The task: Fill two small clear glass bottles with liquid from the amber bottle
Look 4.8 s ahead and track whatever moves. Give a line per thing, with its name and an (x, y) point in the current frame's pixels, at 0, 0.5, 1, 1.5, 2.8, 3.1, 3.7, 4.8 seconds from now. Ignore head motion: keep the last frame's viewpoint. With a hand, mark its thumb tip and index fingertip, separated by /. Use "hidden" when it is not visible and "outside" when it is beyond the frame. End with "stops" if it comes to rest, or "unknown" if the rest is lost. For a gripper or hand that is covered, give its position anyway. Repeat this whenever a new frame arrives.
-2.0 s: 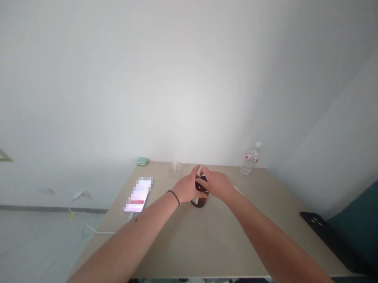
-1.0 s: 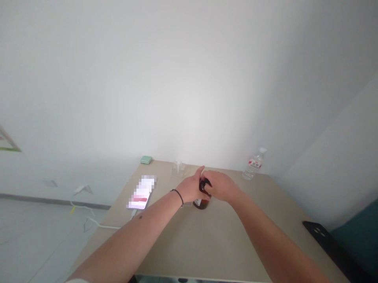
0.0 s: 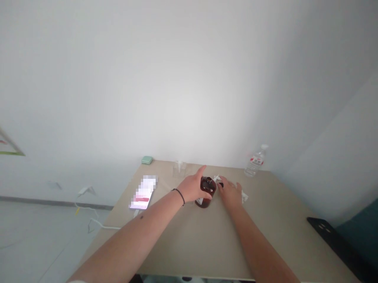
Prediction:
small square clear glass bottle: hidden (192, 188) (192, 188) (184, 188) (182, 194) stops
left hand: (211, 200)/(205, 166) (206, 201)/(195, 163) (194, 202)/(183, 174) (192, 201)/(186, 181) (193, 208)/(188, 184) stops
right hand: (220, 184)/(220, 177) (222, 185)/(223, 176) (206, 190)/(208, 175) (204, 191)/(208, 178) (204, 203)/(202, 184) (203, 202)/(201, 183) stops

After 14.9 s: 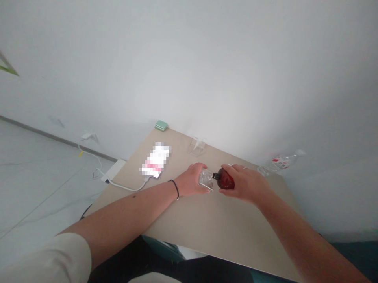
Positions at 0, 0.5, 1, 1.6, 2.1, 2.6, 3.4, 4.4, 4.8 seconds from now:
amber bottle: (226, 179) (227, 179) (225, 180) (237, 184) (236, 186) (235, 186) (241, 183) (220, 156) (220, 156)
right hand: (222, 188)/(222, 168) (222, 188)/(222, 168) (222, 188)/(223, 168) (240, 181)/(248, 166) (243, 184)/(247, 173) (242, 183)/(246, 173) (245, 185)/(255, 174) (236, 156)/(244, 149) (238, 178)/(237, 171)

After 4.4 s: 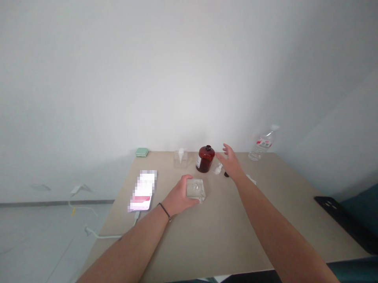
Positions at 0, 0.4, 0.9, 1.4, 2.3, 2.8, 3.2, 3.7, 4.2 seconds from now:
black bottle cap: (226, 175) (226, 175) (226, 175) (226, 175) (226, 175) (226, 175) (226, 175) (228, 172) (197, 183)
crumpled white tissue: (251, 179) (251, 179) (237, 179) (223, 180) (187, 185) (204, 185) (238, 182) (242, 183) (245, 185)
right hand: (216, 154)/(223, 145) (229, 175)/(226, 167) (240, 175)/(240, 169) (222, 175)/(216, 173) (191, 195)/(190, 198) (211, 192)/(204, 193) (242, 180)/(239, 180) (228, 174)/(227, 171) (195, 185)/(195, 179)

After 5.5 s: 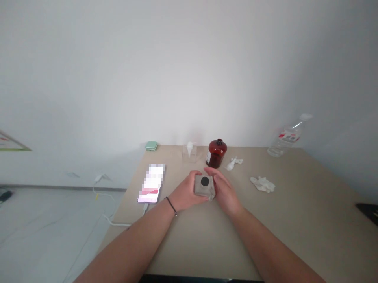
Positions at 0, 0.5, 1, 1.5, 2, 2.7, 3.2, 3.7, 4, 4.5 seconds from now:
left hand: (208, 200)/(202, 176) (209, 200)/(202, 176) (209, 200)/(202, 176) (209, 200)/(202, 175) (208, 200)/(202, 176) (209, 200)/(203, 176) (209, 201)/(203, 176) (209, 200)/(202, 174) (211, 200)/(201, 171) (209, 188)/(211, 183)
right hand: (213, 175)/(207, 171) (212, 176)/(205, 177) (214, 174)/(209, 178) (210, 179)/(203, 173) (203, 186)/(204, 178) (206, 183)/(201, 179) (205, 185)/(200, 178) (202, 182)/(200, 177) (205, 183)/(201, 176) (228, 167)/(218, 167)

